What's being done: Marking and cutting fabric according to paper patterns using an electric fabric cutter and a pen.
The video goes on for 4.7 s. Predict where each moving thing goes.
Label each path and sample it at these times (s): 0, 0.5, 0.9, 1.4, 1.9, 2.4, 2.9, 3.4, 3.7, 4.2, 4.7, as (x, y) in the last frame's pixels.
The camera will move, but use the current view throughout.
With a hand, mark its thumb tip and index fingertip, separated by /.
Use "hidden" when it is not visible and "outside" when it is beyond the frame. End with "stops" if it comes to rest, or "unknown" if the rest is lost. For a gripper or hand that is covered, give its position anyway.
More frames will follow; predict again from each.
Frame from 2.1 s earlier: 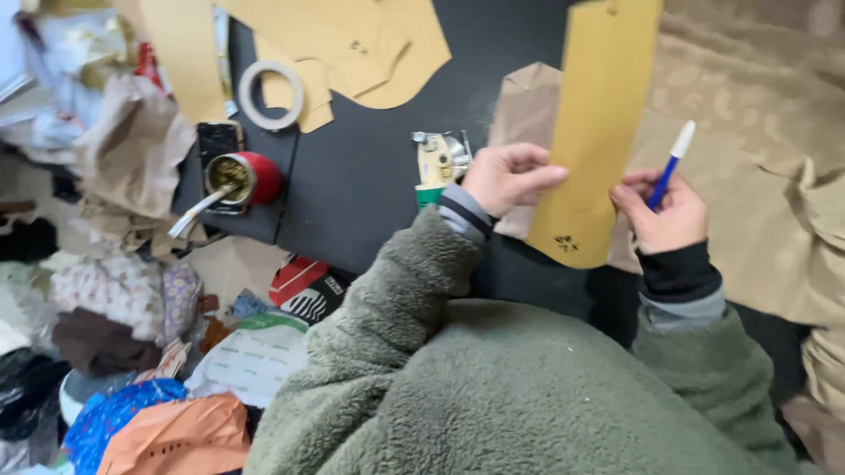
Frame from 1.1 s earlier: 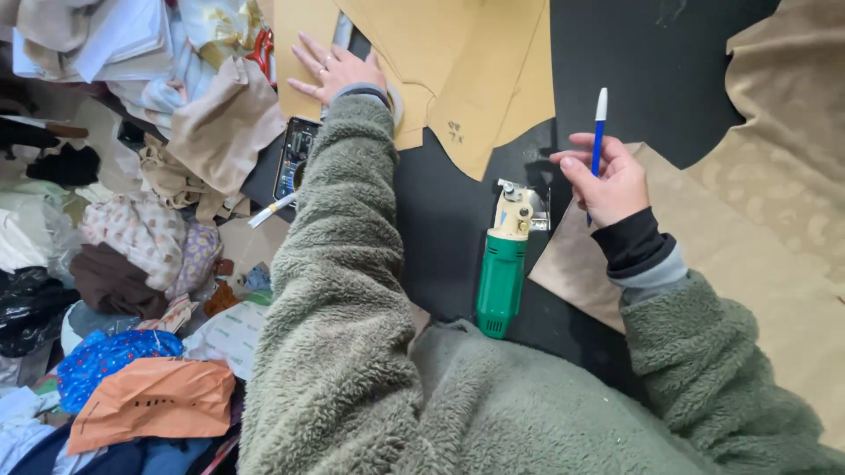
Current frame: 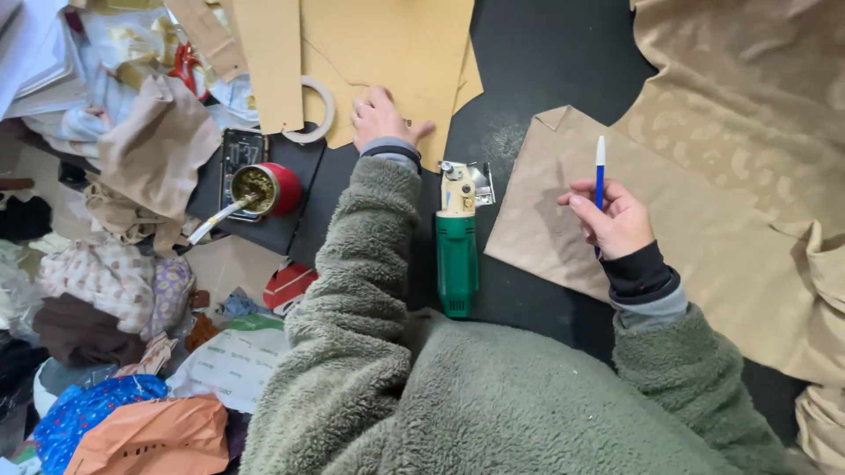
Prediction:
yellow paper sleeve pattern marked XL BB: (420, 69) (442, 87) (641, 164) (662, 285) (659, 277) (637, 276) (628, 281) (636, 268) (622, 256) (655, 220) (655, 220)
blue pen with white cap: (599, 182) (708, 232) (813, 282) (732, 322) (760, 317) (749, 319) (743, 319) (728, 297) (771, 343) (726, 343) (750, 315)
large beige patterned fabric: (726, 185) (726, 185) (726, 185) (726, 185) (726, 185) (825, 329) (794, 322) (813, 310) stops
left hand: (423, 119)/(382, 92) (438, 131)/(400, 83) (562, 203)/(589, 203) (610, 216)/(613, 188) (591, 309)/(615, 256) (570, 196)/(568, 167) (584, 228)/(593, 213) (586, 300)/(621, 282) (652, 309)/(684, 290) (671, 331)/(716, 284) (644, 293)/(676, 265)
right hand: (579, 199)/(576, 188) (676, 241)/(678, 231) (751, 282)/(790, 270) (697, 311)/(705, 300) (720, 317)/(740, 316) (714, 321)/(730, 318) (715, 319)/(733, 318) (710, 309)/(722, 311) (753, 325)/(759, 323) (718, 343)/(731, 334) (738, 302)/(744, 297)

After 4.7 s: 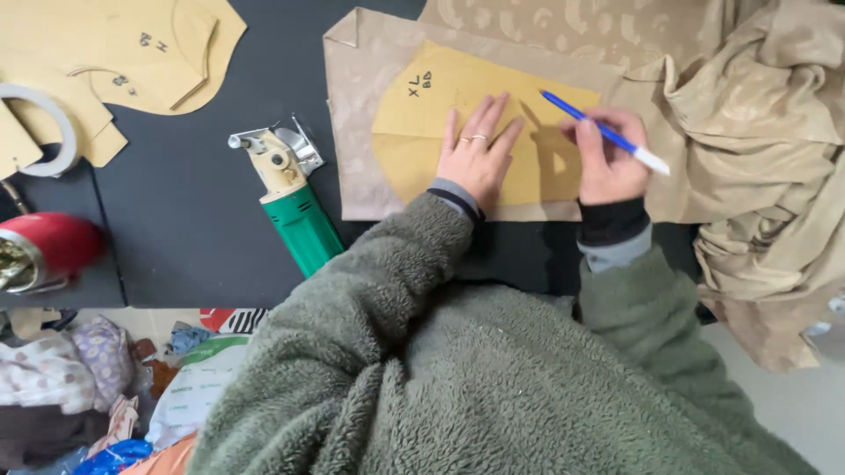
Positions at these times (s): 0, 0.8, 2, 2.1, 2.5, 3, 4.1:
yellow paper sleeve pattern marked XL BB: (475, 125) (475, 125) (475, 125) (475, 125) (475, 125) (475, 125) (628, 366)
blue pen with white cap: (602, 131) (670, 126) outside outside (533, 24) (584, 110) (713, 65)
left hand: (510, 160)/(519, 114) (501, 153)/(484, 91) (508, 154)/(493, 91) (506, 156)/(490, 92) (425, 147)/(421, 113) (398, 163)/(402, 116) (457, 277)/(455, 270)
right hand: (584, 123)/(590, 114) (657, 112)/(656, 112) outside outside (488, 50)/(485, 48) (558, 137)/(548, 128) (622, 313)/(642, 301)

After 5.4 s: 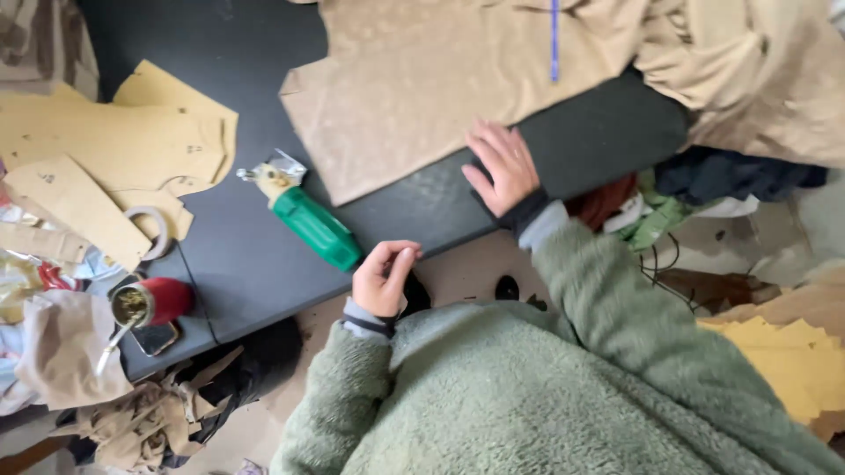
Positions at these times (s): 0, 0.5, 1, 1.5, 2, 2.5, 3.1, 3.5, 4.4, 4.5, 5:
green electric fabric cutter: (301, 211) (301, 211) (301, 211) (310, 220) (326, 216) (325, 218) (525, 251) (521, 232) (515, 189) (511, 182) (494, 144)
left hand: (408, 255)/(414, 247) (304, 313)/(310, 307) (205, 374)/(169, 376) (214, 380)/(187, 381) (216, 371)/(185, 379) (250, 344)/(246, 354) (419, 227)/(421, 207) (464, 213)/(463, 180) (464, 210)/(464, 180) stops
right hand: (468, 168)/(471, 135) (444, 144)/(461, 100) (362, 189)/(362, 157) (315, 251)/(293, 195) (330, 243)/(308, 194) (330, 250)/(317, 200) (508, 264)/(517, 248) (503, 243)/(517, 223) (494, 204)/(509, 185) (489, 197)/(502, 181) (476, 159)/(486, 149)

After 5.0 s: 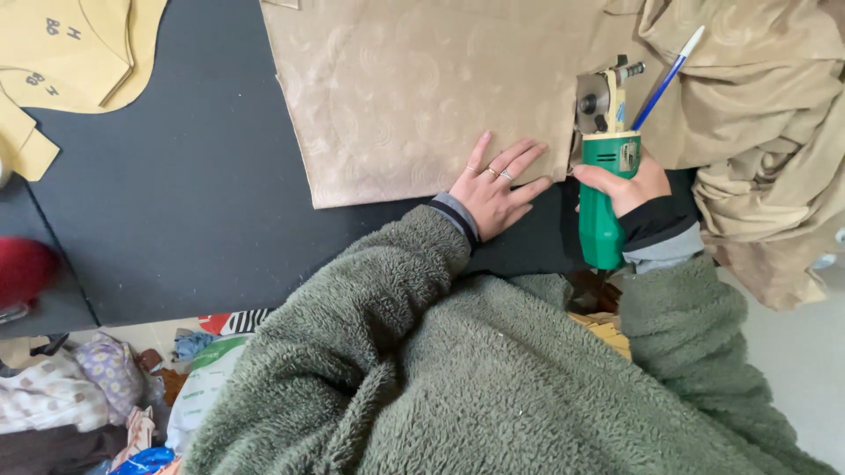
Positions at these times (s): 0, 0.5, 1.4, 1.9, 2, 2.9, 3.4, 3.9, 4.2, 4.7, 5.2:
green electric fabric cutter: (607, 158) (616, 115) (663, 64) (617, 46) (616, 30) (546, 7) outside outside outside outside (694, 107)
beige fabric sleeve piece: hidden hidden hidden hidden hidden hidden hidden hidden hidden (469, 59) (396, 73)
left hand: (527, 208)/(547, 176) (524, 209)/(545, 177) (540, 126)/(558, 93) (539, 133)/(557, 100) (542, 131)/(559, 95) (544, 132)/(559, 117) (435, 65)/(427, 18) (440, 63)/(424, 14) (441, 59)/(425, 12) (425, 164)/(387, 156) (370, 155)/(373, 140)
right hand: (584, 171)/(592, 157) (589, 128)/(600, 120) (671, 104)/(662, 48) (632, 86)/(615, 25) (624, 79)/(606, 14) (556, 53)/outside (551, 39)/outside (509, 12)/outside (488, 1)/outside (595, 34)/outside (710, 153)/(689, 93)

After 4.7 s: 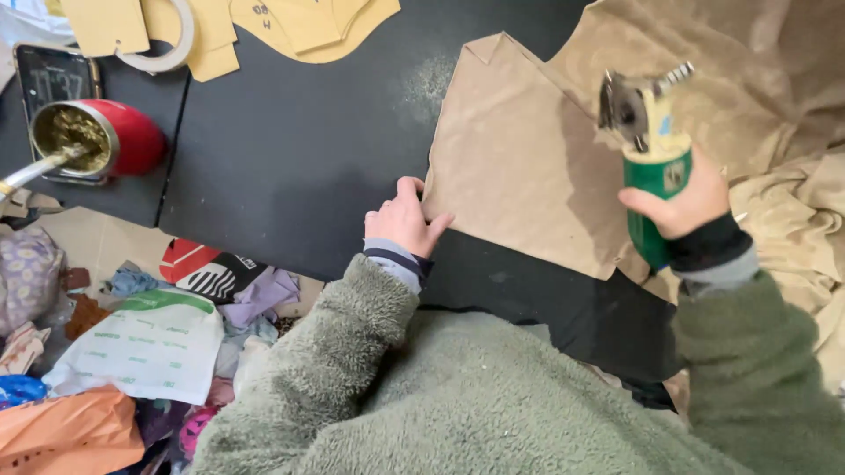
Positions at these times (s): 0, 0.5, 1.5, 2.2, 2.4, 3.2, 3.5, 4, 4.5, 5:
green electric fabric cutter: (651, 165) (651, 280) (626, 212) (532, 180) (501, 172) (549, 258) (547, 264) (544, 237) (534, 213) (545, 183)
beige fabric sleeve piece: (528, 158) (481, 139) (504, 132) (494, 113) (492, 109) (593, 143) stops
beige fabric scrap strip: hidden hidden hidden hidden hidden (488, 226) (486, 237) (487, 212) (497, 169) (511, 128)
left hand: (449, 216)/(419, 192) (420, 186)/(431, 177) (548, 267)/(570, 240) (543, 263)/(565, 238) (541, 263)/(561, 239) (480, 208)/(489, 188) (480, 213)/(501, 200) (479, 214)/(491, 206) (470, 194)/(485, 188) (457, 178)/(486, 154)
right hand: (625, 194)/(650, 144) (654, 316)/(655, 266) (633, 251)/(625, 199) (544, 221)/(533, 156) (513, 212)/(504, 152) (522, 278)/(549, 248) (519, 275)/(545, 249) (517, 246)/(543, 222) (522, 199)/(530, 199) (553, 158)/(540, 167)

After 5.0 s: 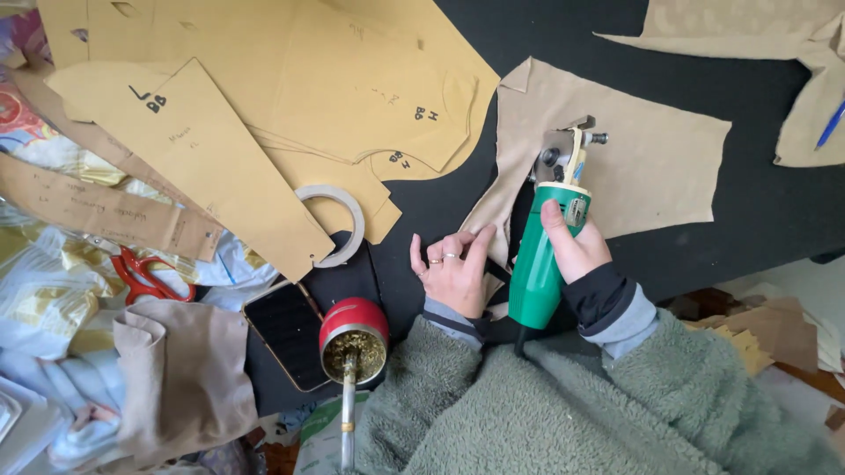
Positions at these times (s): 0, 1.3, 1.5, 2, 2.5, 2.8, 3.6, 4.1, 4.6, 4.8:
green electric fabric cutter: (554, 224) (599, 141) (630, 142) (734, 203) (746, 195) (770, 163) hidden hidden hidden hidden
beige fabric sleeve piece: (631, 152) (631, 152) (631, 152) (631, 152) (633, 172) (560, 172) (408, 221) (369, 276) stops
beige fabric scrap strip: (499, 191) (490, 228) (418, 342) hidden hidden hidden hidden hidden hidden hidden
red mate cup with metal straw: (353, 343) (353, 343) (353, 343) (353, 343) (353, 343) (353, 343) (353, 343) (255, 327) (267, 334) (261, 334)
left hand: (473, 256)/(490, 226) (466, 315)/(469, 309) (339, 397)/(337, 397) (398, 418)/(389, 411) (520, 176)/(481, 164) (470, 201)/(437, 197) outside outside outside outside
right hand: (553, 204)/(541, 206) (600, 128)/(580, 135) (625, 161)/(608, 153) (703, 215)/(741, 194) (714, 225)/(781, 206) (701, 161)/(730, 138) (425, 186)/(446, 180) (344, 321)/(310, 251) (332, 324)/(307, 253) (327, 321)/(301, 253)

